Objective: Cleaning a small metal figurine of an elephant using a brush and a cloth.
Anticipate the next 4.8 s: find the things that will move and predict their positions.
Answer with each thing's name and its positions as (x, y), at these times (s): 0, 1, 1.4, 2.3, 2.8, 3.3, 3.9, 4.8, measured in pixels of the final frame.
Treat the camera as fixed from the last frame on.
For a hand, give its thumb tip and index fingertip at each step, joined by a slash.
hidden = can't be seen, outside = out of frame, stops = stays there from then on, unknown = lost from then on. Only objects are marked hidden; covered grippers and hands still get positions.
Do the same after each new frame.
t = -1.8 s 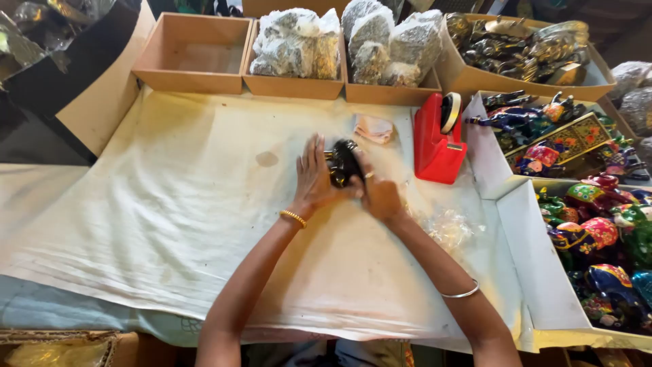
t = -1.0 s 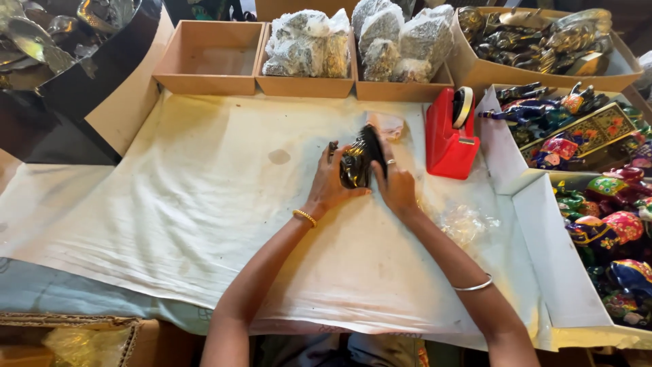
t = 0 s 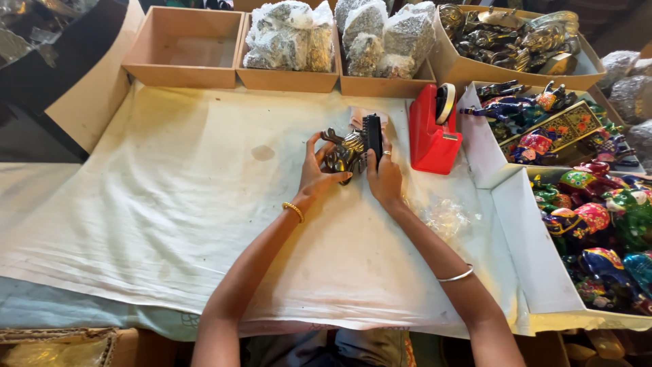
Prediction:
metal elephant figurine: (343, 153) (335, 149) (335, 155) stops
black bristle brush: (373, 138) (358, 144) (354, 150) (355, 148) (351, 151) (347, 156) (349, 152) (360, 143)
left hand: (351, 173)/(324, 133) (335, 160)/(327, 144) (333, 163)/(332, 139) (340, 166)/(326, 135) (337, 166)/(327, 136) (336, 166)/(327, 137) (337, 164)/(326, 137) (326, 154)/(323, 146)
right hand: (370, 151)/(386, 130) (361, 161)/(375, 135) (357, 164)/(362, 142) (355, 160)/(356, 156) (351, 163)/(361, 141) (348, 171)/(357, 143) (350, 168)/(365, 138) (362, 155)/(371, 130)

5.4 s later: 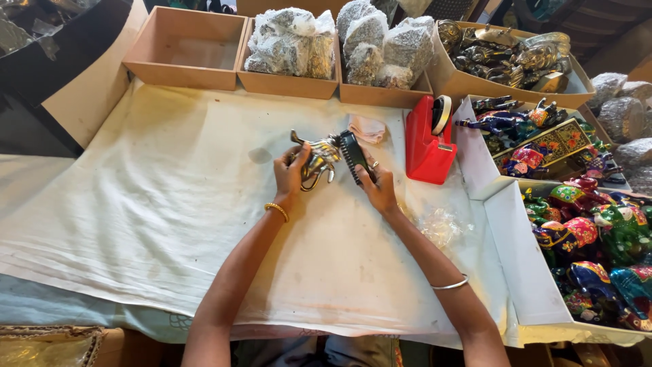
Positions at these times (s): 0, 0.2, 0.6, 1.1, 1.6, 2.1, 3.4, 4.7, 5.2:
metal elephant figurine: (319, 159) (327, 168) (327, 169) (321, 166) (328, 175) (322, 169) (318, 161) (312, 157) (317, 160)
black bristle brush: (354, 156) (356, 154) (356, 152) (357, 158) (352, 162) (356, 160) (347, 160) (341, 165) (336, 164)
left hand: (310, 145)/(316, 150) (319, 151)/(321, 157) (319, 150)/(323, 158) (311, 147)/(318, 159) (320, 153)/(325, 166) (313, 147)/(319, 162) (304, 145)/(318, 148) (302, 144)/(307, 144) (309, 147)/(313, 142)
right hand: (358, 167)/(361, 146) (359, 166)/(366, 143) (361, 162)/(366, 141) (367, 162)/(359, 164) (364, 165)/(356, 164) (369, 164)/(366, 170) (345, 177)/(362, 145) (342, 183)/(355, 150) (339, 179)/(351, 146)

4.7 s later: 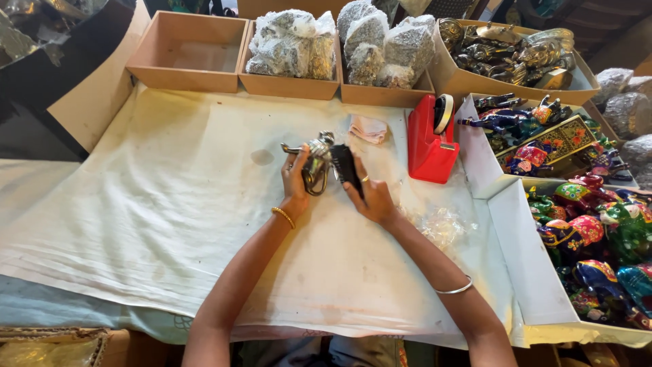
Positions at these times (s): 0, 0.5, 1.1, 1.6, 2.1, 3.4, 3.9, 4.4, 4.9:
black bristle brush: (345, 167) (341, 167) (344, 169) (346, 162) (346, 165) (340, 169) (329, 178) (317, 187) (320, 181)
left hand: (307, 147)/(311, 147) (313, 150)/(317, 145) (316, 152)/(323, 151) (301, 147)/(310, 152) (300, 147)/(313, 150) (309, 154)/(312, 149) (307, 150)/(310, 138) (302, 147)/(304, 135) (297, 145)/(305, 135)
right hand: (346, 185)/(359, 152) (344, 182)/(355, 149) (347, 183)/(355, 149) (348, 179)/(360, 146) (349, 181)/(362, 147) (340, 188)/(354, 152) (329, 198)/(341, 159) (322, 211)/(326, 169) (325, 202)/(331, 161)

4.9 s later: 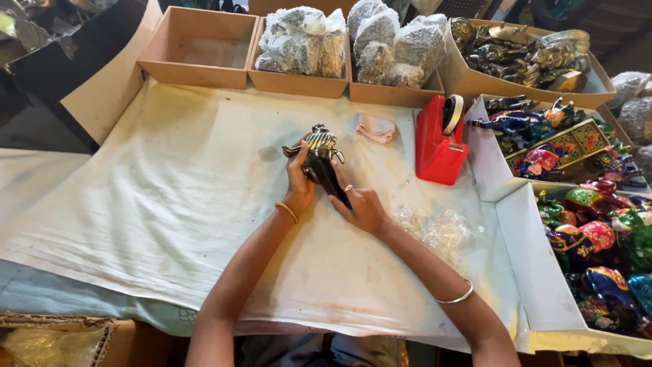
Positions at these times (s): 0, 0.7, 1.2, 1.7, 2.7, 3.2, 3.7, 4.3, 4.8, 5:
metal elephant figurine: (319, 149) (324, 159) (327, 155) (327, 155) (335, 164) (324, 154) (332, 158) (329, 158) (324, 159) (329, 163)
black bristle brush: (327, 178) (341, 167) (327, 180) (325, 180) (333, 176) (329, 175) (336, 174) (343, 172) (342, 168) (356, 149)
left hand: (304, 141)/(313, 132) (311, 140)/(324, 136) (311, 142)/(325, 138) (304, 141)/(325, 138) (306, 143)/(334, 146) (289, 140)/(320, 134) (300, 140)/(328, 137) (298, 141)/(327, 138) (302, 142)/(323, 139) (311, 142)/(330, 142)
right hand: (331, 199)/(338, 158) (340, 186)/(358, 150) (332, 201)/(340, 163) (331, 203)/(335, 165) (338, 193)/(345, 157) (335, 194)/(338, 159) (343, 191)/(341, 159) (355, 189)/(351, 164) (347, 184)/(352, 158) (352, 168)/(372, 134)

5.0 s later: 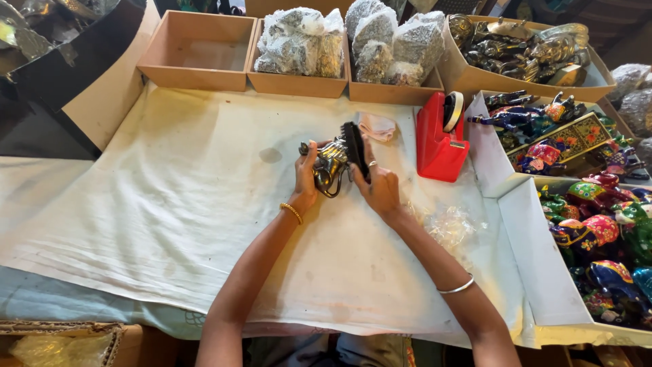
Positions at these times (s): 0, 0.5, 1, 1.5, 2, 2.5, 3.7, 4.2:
black bristle brush: (356, 149) (351, 153) (351, 152) (342, 159) (322, 182) (354, 158) (366, 150) (363, 162)
left hand: (311, 142)/(330, 142) (307, 141)/(327, 140) (298, 141)/(320, 139) (299, 142)/(321, 141) (290, 144)/(320, 140) (342, 163)/(329, 133) (349, 173)/(344, 142) (353, 173)/(345, 144)
right hand: (352, 167)/(371, 134) (349, 171)/(366, 139) (348, 170)/(366, 139) (341, 179)/(355, 145) (327, 200)/(329, 166) (352, 178)/(369, 151) (363, 166)/(376, 138) (363, 178)/(371, 155)

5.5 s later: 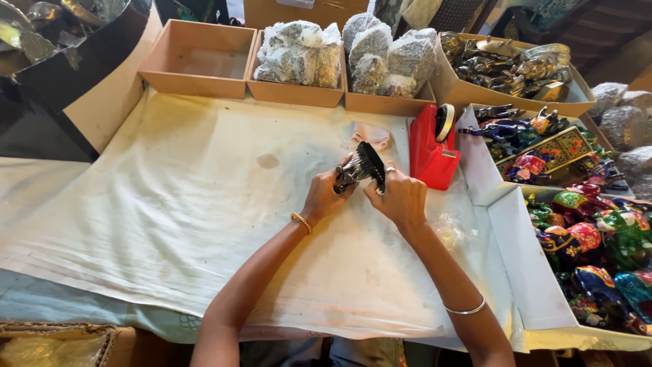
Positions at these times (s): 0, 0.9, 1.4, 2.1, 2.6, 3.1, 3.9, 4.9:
metal elephant figurine: (349, 173) (341, 164) (340, 166) (336, 163) (341, 167) (340, 167) (345, 175) (347, 179)
black bristle brush: (372, 164) (367, 167) (368, 170) (352, 172) (368, 168) (362, 176) (362, 171) (374, 168)
left hand: (356, 184)/(351, 154) (349, 176)/(342, 152) (350, 177)/(342, 148) (345, 179)/(338, 156) (350, 180)/(343, 150) (349, 181)/(343, 149) (325, 174)/(345, 150) (336, 173)/(350, 154)
right hand: (373, 180)/(388, 176) (366, 184)/(385, 169) (363, 183)/(380, 171) (351, 189)/(366, 176) (363, 182)/(375, 170) (360, 192)/(373, 172) (361, 186)/(377, 171) (377, 175)/(375, 155)

